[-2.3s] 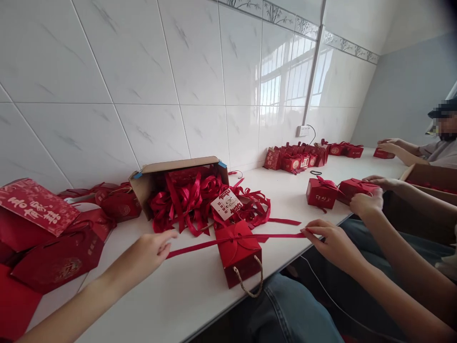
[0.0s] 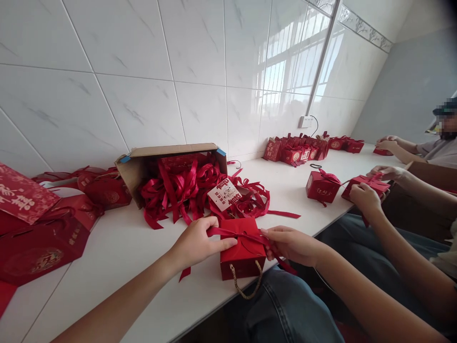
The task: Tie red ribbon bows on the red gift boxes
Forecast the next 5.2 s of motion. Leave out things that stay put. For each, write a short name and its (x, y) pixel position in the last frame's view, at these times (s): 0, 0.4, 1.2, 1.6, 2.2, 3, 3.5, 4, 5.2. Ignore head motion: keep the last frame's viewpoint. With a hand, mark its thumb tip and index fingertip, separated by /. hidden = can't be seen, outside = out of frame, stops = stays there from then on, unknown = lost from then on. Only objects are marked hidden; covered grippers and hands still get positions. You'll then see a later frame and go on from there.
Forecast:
small red gift box with gold rope handle: (241, 250) (241, 249) (243, 255) (243, 253) (242, 258) (240, 257) stops
red satin ribbon: (241, 235) (242, 234) (241, 227) (237, 228) (236, 226) (238, 225) (243, 225) (238, 229) (242, 226)
left hand: (236, 241)/(214, 239) (235, 242)/(215, 238) (241, 208)/(238, 210) (230, 224)/(223, 238) (244, 212)/(235, 227) (235, 229)/(232, 221) (240, 235)/(235, 236) (237, 228)/(237, 231) (240, 232)/(235, 232)
right hand: (261, 227)/(266, 250) (273, 225)/(268, 228) (245, 223)/(244, 226) (247, 224)/(246, 232) (242, 233)/(237, 230) (243, 228)/(240, 237) (246, 227)/(249, 225) (244, 234)/(239, 230) (248, 226)/(239, 233)

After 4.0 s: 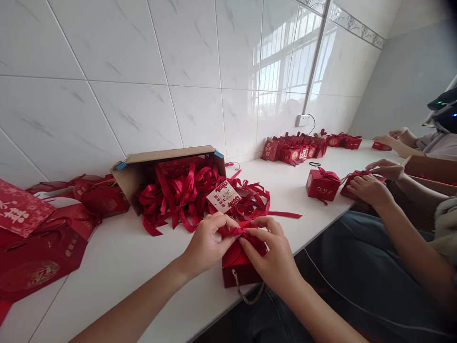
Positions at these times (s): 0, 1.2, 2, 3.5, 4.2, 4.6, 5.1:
small red gift box with gold rope handle: (241, 262) (239, 263) (241, 267) (236, 271) (241, 267) (241, 265) (245, 268)
red satin ribbon: (239, 232) (242, 230) (242, 237) (244, 246) (251, 244) stops
left hand: (238, 231)/(237, 235) (240, 236)/(235, 236) (237, 237)/(239, 235) (239, 237)/(232, 247) (248, 237)/(237, 242) (249, 235)/(234, 247) (250, 240)/(242, 247)
right hand: (244, 237)/(240, 233) (249, 229)/(240, 237) (251, 234)/(239, 226) (254, 239)/(247, 225) (261, 234)/(265, 242) (261, 232)/(264, 241) (268, 227)/(269, 233)

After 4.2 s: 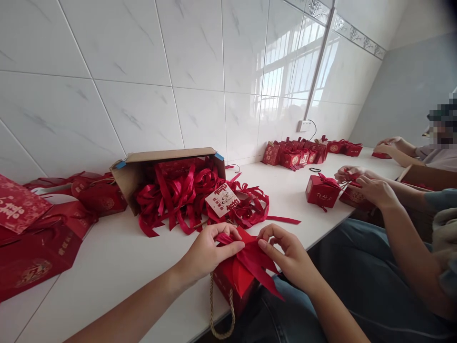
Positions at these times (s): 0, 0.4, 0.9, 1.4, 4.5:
small red gift box with gold rope handle: (238, 273) (238, 272) (244, 274) (245, 272) (287, 168)
red satin ribbon: (249, 250) (250, 249) (251, 246) (251, 247) (289, 159)
left hand: (246, 242)/(235, 246) (247, 240)/(232, 252) (248, 245)/(239, 252) (248, 248)/(236, 255) (172, 255)/(147, 235)
right hand: (260, 239)/(263, 248) (259, 238)/(262, 246) (267, 232)/(267, 239) (268, 232)/(271, 238) (265, 213)/(259, 201)

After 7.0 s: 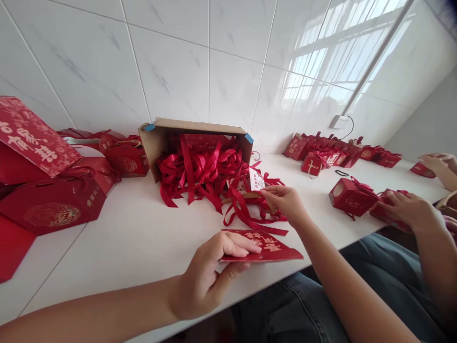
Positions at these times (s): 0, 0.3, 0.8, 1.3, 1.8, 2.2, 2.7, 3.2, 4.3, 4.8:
red floral gift box with gold characters: (261, 246) (263, 245) (260, 242) (249, 227) (255, 215) (243, 226) (258, 233) (255, 235) (255, 238) (256, 238)
tan handle strap: (251, 196) (261, 198) (264, 211) (303, 261) (294, 313) (290, 255) (266, 239) (261, 238) stops
left hand: (241, 262)/(247, 262) (241, 261)/(249, 262) (236, 252)/(242, 254) (247, 216)/(256, 196) (296, 285)/(299, 296) (240, 216)/(239, 178) (253, 211)/(253, 212) (255, 212)/(255, 217) (256, 222)/(262, 226) (256, 218)/(263, 223)
right hand: (260, 192)/(261, 194) (270, 186)/(274, 193) (276, 183)/(276, 186) (319, 243)/(336, 235) (316, 323)/(328, 325) (306, 257)/(319, 252) (269, 225)/(269, 220) (259, 219)/(258, 214) (263, 230)/(261, 231) (263, 226)/(263, 227)

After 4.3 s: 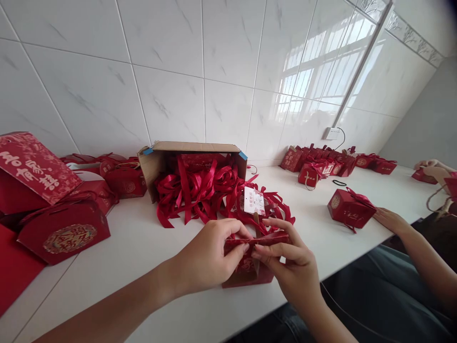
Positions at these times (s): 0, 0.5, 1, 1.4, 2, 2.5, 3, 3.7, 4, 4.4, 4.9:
red floral gift box with gold characters: (249, 262) (251, 262) (251, 260) (249, 261) (253, 261) (273, 247) (262, 255) (267, 256) (271, 254) stops
tan handle strap: (253, 265) (255, 262) (253, 260) (252, 259) (254, 255) (255, 236) (224, 233) (234, 258) (236, 258) (236, 259) (237, 262)
left hand: (249, 244)/(255, 248) (250, 240)/(257, 245) (248, 235)/(248, 246) (248, 237)/(248, 247) (253, 250)/(258, 242) (241, 240)/(235, 241) (230, 214)/(227, 194) (256, 256)/(270, 245) (258, 251)/(269, 249) (258, 255)/(268, 256) (257, 262)/(267, 260)
right hand: (257, 252)/(255, 254) (257, 247)/(256, 250) (255, 247)/(254, 247) (256, 246)/(254, 245) (258, 238)/(269, 234) (282, 228)/(291, 233) (257, 273)/(277, 281) (260, 273)/(279, 280) (260, 273)/(279, 276) (260, 272)/(280, 274) (263, 270)/(285, 274)

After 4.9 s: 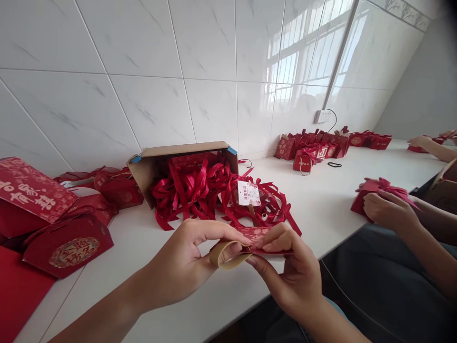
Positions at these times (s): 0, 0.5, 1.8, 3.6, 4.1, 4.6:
red floral gift box with gold characters: (256, 239) (256, 237) (267, 253) (321, 165) stops
tan handle strap: (225, 253) (232, 266) (247, 248) (330, 147) stops
plain red gift box: (20, 293) (20, 293) (20, 293) hidden hidden (186, 243)
left hand: (241, 250)/(252, 247) (241, 260)/(251, 250) (238, 241)/(250, 231) unknown
right hand: (251, 257)/(269, 258) (253, 253)/(271, 258) (258, 247)/(273, 235) (297, 211)/(297, 204) (296, 212)/(297, 205) (291, 199)/(285, 193)

